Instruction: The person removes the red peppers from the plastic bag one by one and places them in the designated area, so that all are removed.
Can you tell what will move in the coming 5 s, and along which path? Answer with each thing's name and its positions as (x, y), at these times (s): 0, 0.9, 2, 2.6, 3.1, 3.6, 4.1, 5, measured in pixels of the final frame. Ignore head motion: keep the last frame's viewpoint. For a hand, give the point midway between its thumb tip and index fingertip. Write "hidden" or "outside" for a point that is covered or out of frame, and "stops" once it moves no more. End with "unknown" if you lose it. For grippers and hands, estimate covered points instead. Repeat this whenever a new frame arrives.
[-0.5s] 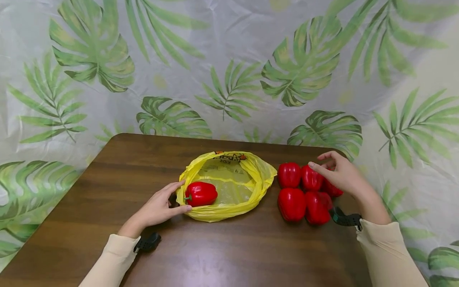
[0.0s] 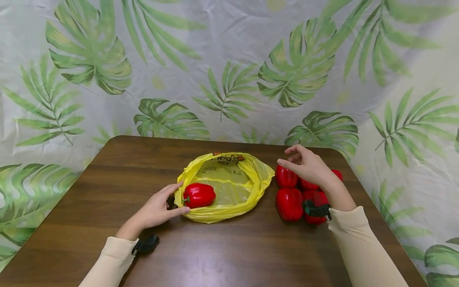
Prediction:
red bell pepper: (199, 195) (199, 195) (199, 195) (199, 196) (200, 196) (202, 197) (207, 196) (216, 192)
right hand: (284, 157) (236, 165) (202, 183) (200, 188) (200, 191) (202, 193) (202, 191) (214, 186)

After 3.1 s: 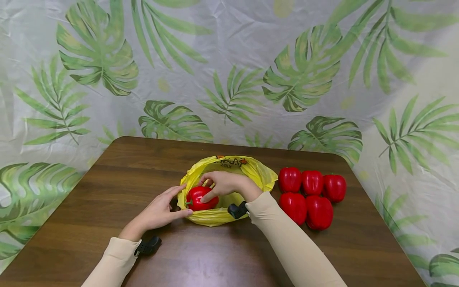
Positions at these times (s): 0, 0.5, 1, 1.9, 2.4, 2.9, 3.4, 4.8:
red bell pepper: (203, 199) (205, 200) (210, 198) (219, 195) (219, 195) (217, 195) (219, 195) (274, 182)
right hand: (204, 193) (205, 195) (206, 193) (217, 189) (216, 189) (215, 190) (216, 190) (278, 173)

